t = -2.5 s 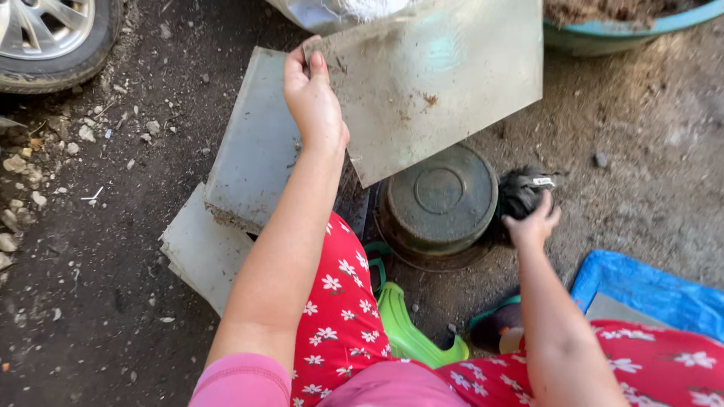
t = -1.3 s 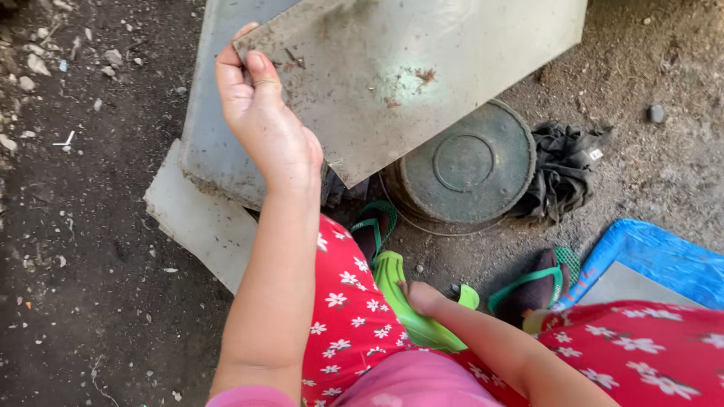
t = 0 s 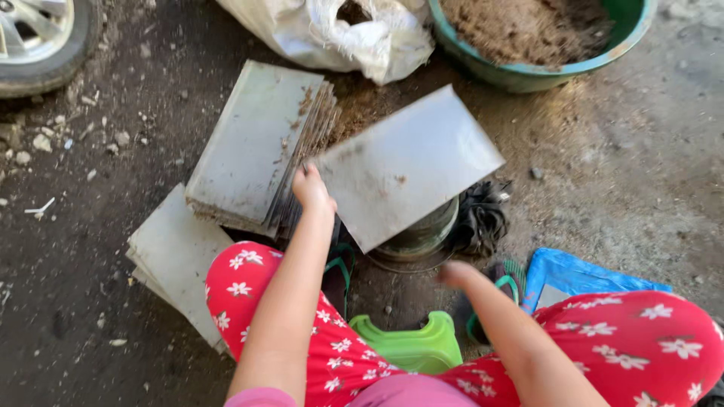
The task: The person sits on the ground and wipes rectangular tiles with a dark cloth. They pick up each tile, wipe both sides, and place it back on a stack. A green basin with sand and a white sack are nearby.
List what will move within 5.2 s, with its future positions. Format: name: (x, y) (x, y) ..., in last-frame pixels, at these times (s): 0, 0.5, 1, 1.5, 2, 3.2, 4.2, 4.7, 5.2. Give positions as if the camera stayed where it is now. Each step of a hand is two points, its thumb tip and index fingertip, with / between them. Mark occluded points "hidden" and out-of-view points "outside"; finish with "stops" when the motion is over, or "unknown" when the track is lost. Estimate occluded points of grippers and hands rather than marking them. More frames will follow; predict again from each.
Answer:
grey rectangular tile with yellow stain: (405, 167) (414, 187) (419, 176) (432, 172) (417, 179) (409, 182) (423, 182) (443, 178) (449, 185)
dark cloth: (482, 217) (481, 215) (553, 135) (362, 193) (569, 123) (450, 153) (439, 163) (382, 196) (410, 164)
left hand: (309, 155)/(312, 153) (315, 192)/(318, 193) (334, 216)/(343, 216) (348, 218)/(355, 207) (366, 222)/(361, 214) (383, 235)/(376, 221) (383, 225)/(376, 211) (373, 228)/(370, 217) (367, 226)/(362, 214)
right hand: (424, 283)/(434, 277) (457, 237)/(478, 194) (558, 145)/(587, 115) (344, 228)/(338, 207) (546, 115)/(559, 103) (431, 156)/(432, 118) (424, 166)/(428, 129) (403, 233)/(385, 214) (389, 212)/(383, 186)

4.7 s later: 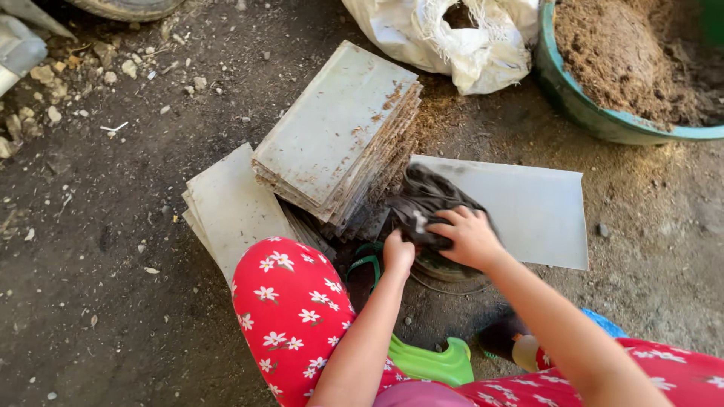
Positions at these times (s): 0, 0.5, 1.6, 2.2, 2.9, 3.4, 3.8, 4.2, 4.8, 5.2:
grey rectangular tile with yellow stain: (503, 210) (509, 220) (562, 134) (489, 207) (496, 233) (497, 196) (484, 211) (469, 222) (475, 225) (507, 220)
dark cloth: (436, 211) (474, 187) (610, 220) (605, 222) (492, 160) (432, 205) (603, 192) (505, 144) (585, 177) (454, 210)
left hand: (412, 237)/(412, 225) (407, 234)/(406, 220) (452, 83)/(450, 78) (413, 241)/(431, 239) (473, 161)/(488, 156) (428, 251)/(430, 236) (427, 251)/(426, 246) (390, 218)/(387, 219) (398, 221)/(396, 226) (392, 219)/(389, 226)
right hand: (445, 254)/(432, 230) (437, 229)/(439, 201) (630, 200)/(660, 190) (627, 203)/(651, 191) (490, 186)/(496, 154) (419, 239)/(409, 216) (579, 214)/(586, 197) (480, 192)/(476, 172) (539, 174)/(547, 162) (427, 252)/(420, 225)

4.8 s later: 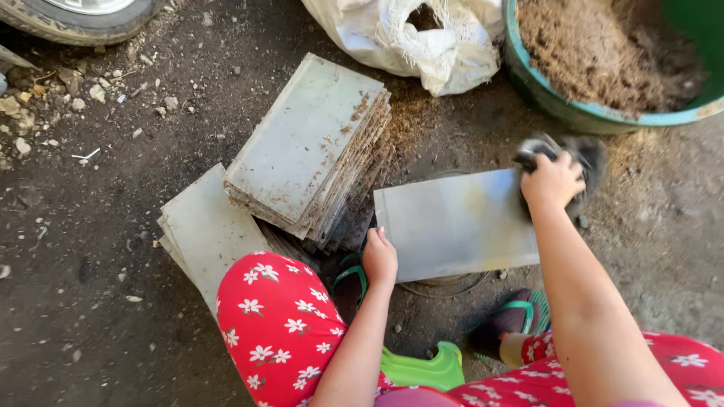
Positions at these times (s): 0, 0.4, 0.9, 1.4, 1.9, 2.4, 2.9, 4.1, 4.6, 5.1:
grey rectangular tile with yellow stain: (458, 225) (489, 217) (458, 225) (440, 221) (466, 244) (420, 281) (436, 284) (438, 224) (464, 221) (440, 209)
dark cloth: (562, 170) (435, 212) (577, 225) (569, 213) (557, 199) (462, 206) (468, 201) (539, 188) (387, 194) (574, 205)
left hand: (381, 227)/(380, 232) (375, 225)/(373, 232) (381, 187)/(363, 171) (475, 275)/(463, 269) (411, 214)/(402, 204) (370, 213)/(349, 201) (410, 255)/(403, 253) (369, 207)/(356, 207) (364, 217)/(365, 219) (361, 203)/(362, 209)
right hand: (517, 170)/(524, 157) (411, 257)/(402, 230) (591, 208)/(608, 192) (589, 200)/(597, 189) (570, 194)/(584, 175) (433, 245)/(430, 220) (460, 227)/(457, 206) (521, 202)/(529, 183) (385, 231)/(375, 211) (567, 185)/(583, 176)

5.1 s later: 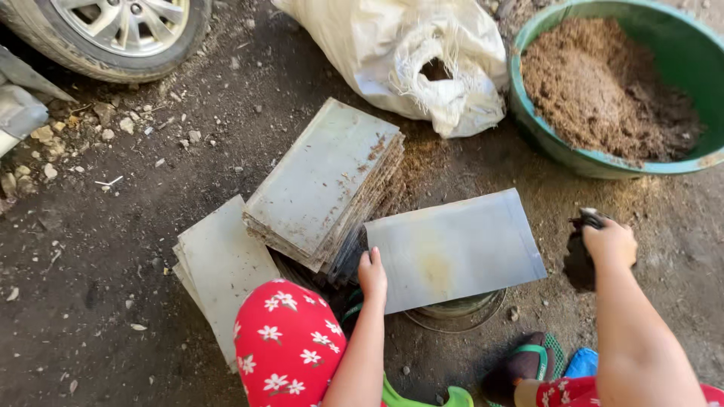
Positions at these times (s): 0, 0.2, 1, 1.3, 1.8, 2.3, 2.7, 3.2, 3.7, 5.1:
grey rectangular tile with yellow stain: (455, 250) (455, 247) (457, 227) (466, 221) (536, 181) (528, 239) (570, 213) (529, 218) (447, 243) (442, 201)
dark cloth: (588, 251) (597, 249) (560, 189) (573, 211) (684, 152) (619, 158) (673, 179) (550, 262) (548, 253) (537, 304)
left hand: (375, 240)/(375, 246) (383, 243)/(385, 243) (386, 231)/(385, 225) (380, 231)/(380, 225) (415, 233)/(413, 218) (501, 181)/(502, 166) (498, 176)/(499, 163) (434, 179)/(427, 172) (370, 205)/(378, 195) (347, 238)/(345, 231)
right hand: (580, 231)/(596, 223) (613, 231)/(626, 217) (545, 212)/(545, 187) (605, 200)/(602, 181) (692, 147)/(710, 119) (542, 179)/(548, 153) (701, 153)/(708, 117) (553, 232)/(561, 217) (551, 258)/(551, 242) (500, 260)/(487, 251)

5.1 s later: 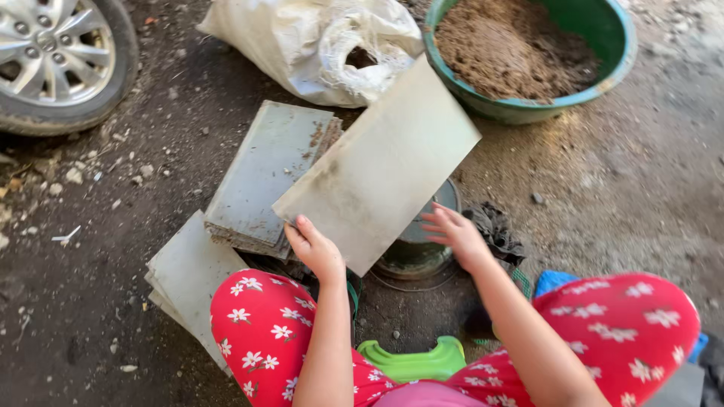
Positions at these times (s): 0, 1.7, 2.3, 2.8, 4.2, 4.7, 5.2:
dark cloth: (494, 232) (494, 232) (483, 239) (487, 241) (483, 241) (476, 236) (473, 233)
grey rectangular tile with dirt specks: (266, 167) (266, 167) (266, 167) (266, 167) (283, 170) (283, 177) (238, 151)
left hand: (304, 219)/(303, 215) (220, 211)/(213, 211) (220, 223)/(210, 221) (208, 217)/(197, 231) (238, 235)/(220, 237) (278, 233)/(285, 239) (217, 193)/(207, 189)

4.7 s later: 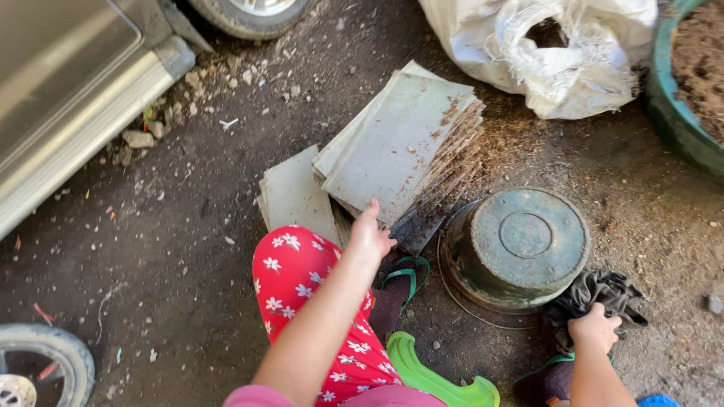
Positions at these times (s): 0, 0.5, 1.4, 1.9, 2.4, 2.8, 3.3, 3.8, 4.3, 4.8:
dark cloth: (594, 303) (592, 300) outside (466, 237) outside (649, 165) (548, 79) (470, 35) (502, 139) (519, 146)
grey rectangular tile with dirt specks: (396, 147) (364, 103) (422, 87) (565, 233) (529, 240) (522, 242) stops
left hand: (372, 196)/(378, 202) (335, 137)/(330, 129) (349, 122)/(351, 119) (441, 250)/(446, 245) (444, 255)/(441, 252) (466, 205)/(442, 163) (460, 120)/(436, 83) (481, 105)/(435, 51) (485, 110)/(510, 105) (491, 129)/(521, 142)
right hand: (564, 316)/(594, 297) (579, 300)/(619, 291) outside (437, 257)/(452, 218) outside outside outside/(675, 13) (596, 6)/(563, 2) (584, 141)/(551, 126) (554, 148)/(587, 147)

